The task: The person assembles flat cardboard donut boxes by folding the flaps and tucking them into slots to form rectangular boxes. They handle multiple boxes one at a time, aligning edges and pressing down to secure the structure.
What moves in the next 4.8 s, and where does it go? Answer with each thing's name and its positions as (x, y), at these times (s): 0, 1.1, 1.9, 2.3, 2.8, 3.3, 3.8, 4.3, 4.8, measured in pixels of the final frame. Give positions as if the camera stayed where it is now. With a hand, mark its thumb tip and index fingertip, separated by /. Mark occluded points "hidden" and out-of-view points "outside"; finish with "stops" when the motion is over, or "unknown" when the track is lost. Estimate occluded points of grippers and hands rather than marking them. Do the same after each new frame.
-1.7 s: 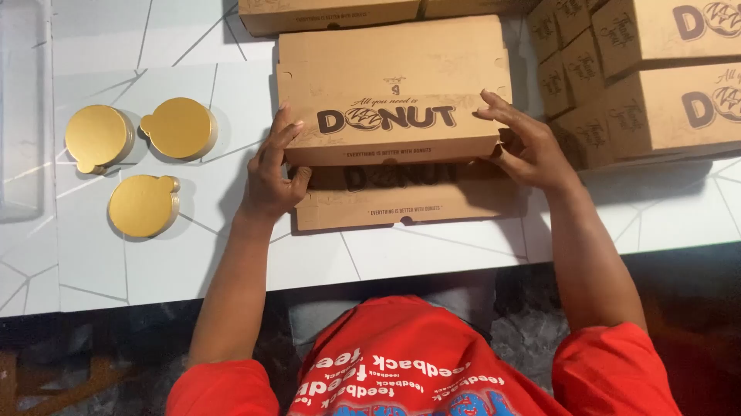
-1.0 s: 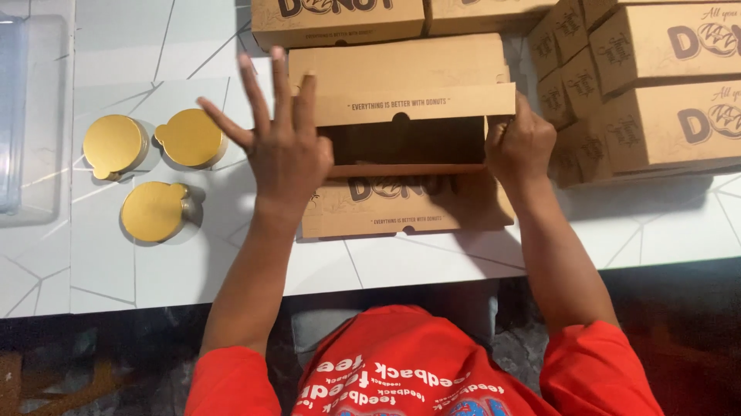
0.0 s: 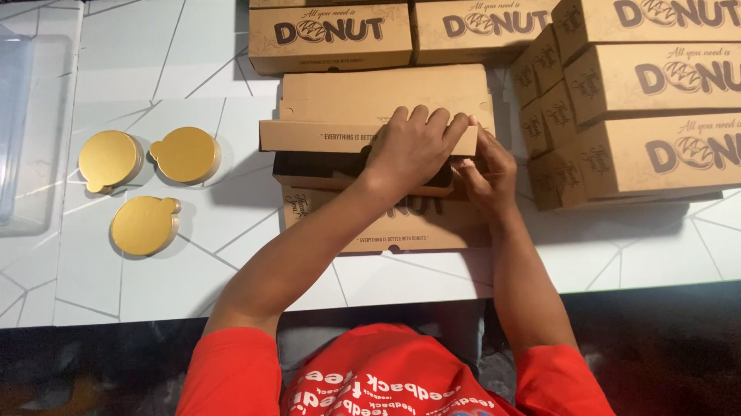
folded brown cardboard donut box: (368, 153) (375, 160) (392, 161) (393, 164) (391, 160) stops
left hand: (442, 129)/(455, 119) (471, 144)/(474, 133) (334, 163)/(318, 136) (279, 156)/(280, 127) (281, 158)/(280, 137) (280, 161)/(278, 135) (282, 168)/(291, 146) (279, 168)/(287, 148) (314, 194)/(304, 147)
right hand: (456, 160)/(475, 121) (479, 149)/(478, 167) (485, 149)/(489, 172) (490, 153)/(491, 155) (487, 145)/(493, 127) (479, 158)/(494, 122) (482, 164)/(498, 130) (488, 156)/(478, 130) (479, 162)/(491, 124)

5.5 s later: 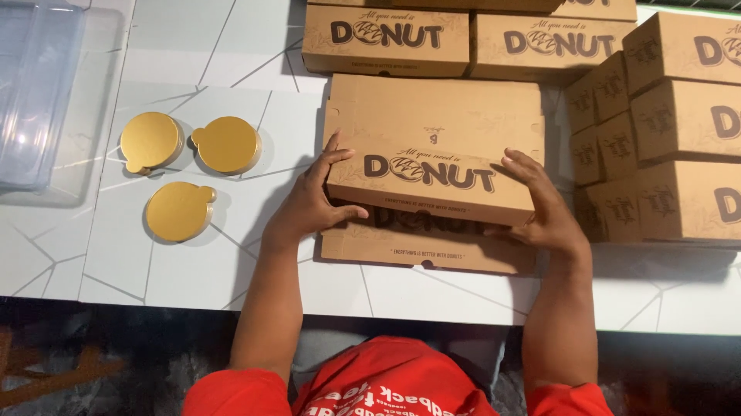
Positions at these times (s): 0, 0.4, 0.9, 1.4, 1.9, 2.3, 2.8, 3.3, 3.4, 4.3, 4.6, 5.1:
folded brown cardboard donut box: (431, 183) (424, 187) (415, 186) (419, 185) (415, 185) (424, 186) (431, 178) (431, 165) stops
left hand: (368, 217)/(353, 155) (393, 216)/(394, 161) (389, 217)/(392, 170) (388, 214)/(391, 168) (386, 214)/(389, 167) (388, 214)/(392, 166) (345, 191)/(366, 145) (352, 162)/(345, 124) (325, 172)/(332, 122) (320, 168)/(346, 122) (320, 172)/(349, 119) (330, 184)/(357, 140)
right hand: (488, 235)/(502, 159) (490, 243)/(491, 174) (402, 220)/(406, 179) (466, 225)/(474, 184) (434, 220)/(423, 176) (492, 226)/(494, 182) (514, 211)/(522, 161) (512, 186)/(512, 160) (522, 178)/(514, 159) (548, 179)/(535, 145) (544, 189)/(536, 150) (529, 189)/(526, 159)

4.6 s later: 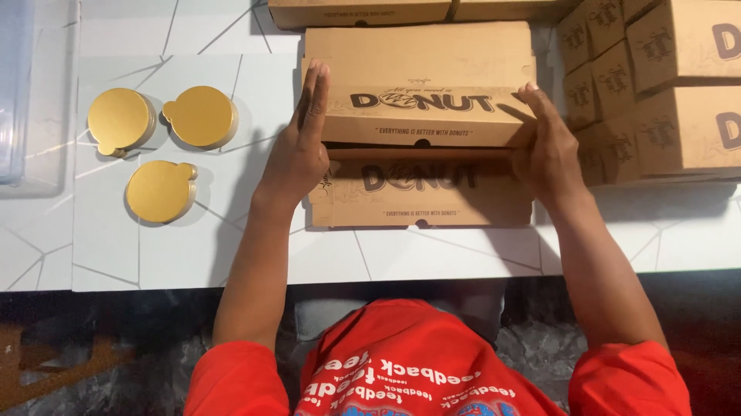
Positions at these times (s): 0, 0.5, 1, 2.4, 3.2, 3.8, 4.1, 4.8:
folded brown cardboard donut box: (423, 119) (421, 119) (422, 120) (422, 122) (410, 113) (414, 117) (405, 115) (423, 100)
left hand: (301, 138)/(323, 75) (313, 150)/(335, 98) (320, 156)/(340, 123) (322, 163)/(337, 139) (389, 155)/(383, 93) (381, 160)/(386, 92) (353, 109)/(307, 72) (368, 141)/(356, 92)
right hand: (538, 136)/(528, 93) (522, 138)/(517, 103) (508, 153)/(520, 119) (500, 155)/(507, 123) (399, 154)/(405, 95) (448, 138)/(465, 83) (466, 114)/(508, 63) (468, 115)/(498, 72)

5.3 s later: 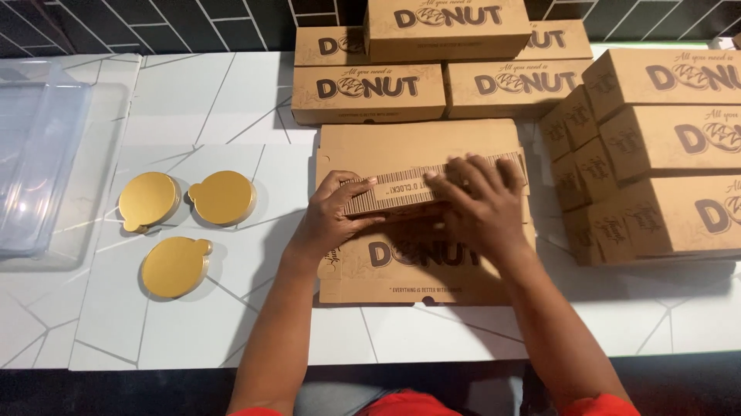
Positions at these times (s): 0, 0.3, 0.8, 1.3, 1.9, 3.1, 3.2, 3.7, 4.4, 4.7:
folded brown cardboard donut box: (431, 191) (429, 189) (479, 170) (426, 170) (438, 163) (426, 177) stops
left hand: (381, 218)/(375, 179) (383, 219)/(373, 178) (403, 232)/(387, 183) (398, 228)/(378, 180) (378, 192)/(367, 172) (391, 211)/(378, 179) (391, 212)/(377, 179) (387, 212)/(377, 182) (383, 215)/(374, 181) (380, 215)/(372, 180)
right hand: (447, 202)/(434, 182) (486, 196)/(498, 160) (540, 189)/(577, 139) (427, 197)/(448, 142) (524, 151)/(540, 155) (452, 200)/(452, 189) (438, 200)/(438, 189) (470, 198)/(475, 188) (485, 196)/(484, 180) (487, 196)/(482, 181)

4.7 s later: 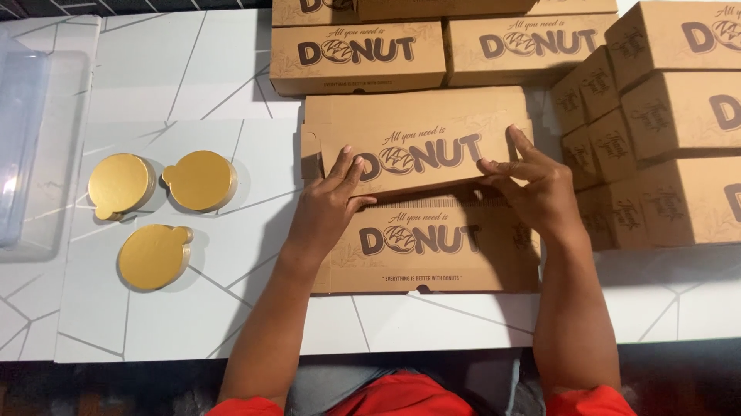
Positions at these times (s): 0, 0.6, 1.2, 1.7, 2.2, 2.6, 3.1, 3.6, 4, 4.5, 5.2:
folded brown cardboard donut box: (419, 155) (418, 155) (416, 155) (417, 155) (423, 154) (429, 168) (421, 170) (416, 173) (418, 172) (418, 173) (425, 164)
left hand: (372, 199)/(363, 161) (371, 200)/(361, 163) (370, 200)/(360, 162) (360, 201)/(360, 165) (361, 173)/(292, 127) (364, 197)/(353, 160) (382, 193)/(368, 158) (386, 193)/(387, 168) (386, 191)/(388, 168) (390, 193)/(388, 166) (362, 185)/(303, 125)
right hand: (489, 178)/(484, 162) (494, 176)/(485, 160) (456, 167)/(459, 162) (495, 168)/(485, 145) (497, 164)/(540, 110) (497, 186)/(528, 134) (429, 195)/(433, 153) (425, 187)/(428, 166) (395, 189)/(395, 172) (428, 187)/(427, 173) (498, 180)/(535, 110)

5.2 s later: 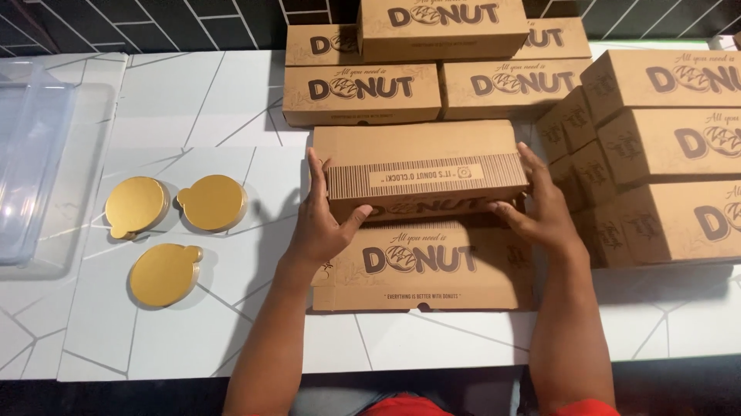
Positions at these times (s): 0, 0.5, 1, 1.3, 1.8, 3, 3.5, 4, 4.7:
folded brown cardboard donut box: (425, 187) (430, 182) (436, 166) (454, 167) (458, 160) (566, 144) (690, 82) (683, 81) (652, 81)
left hand: (367, 206)/(315, 152) (367, 205)/(323, 152) (359, 199)/(326, 158) (385, 215)/(348, 167) (376, 209)/(348, 164) (391, 239)/(394, 212) (399, 241)/(396, 211) (402, 243)/(400, 213) (401, 255)/(401, 219)
right hand: (492, 203)/(523, 141) (501, 182)/(501, 173) (509, 183)/(539, 167) (456, 204)/(471, 181) (463, 201)/(479, 182) (553, 195)/(637, 164) (714, 125)/(708, 139) outside/(727, 73) (631, 90)/(683, 32)

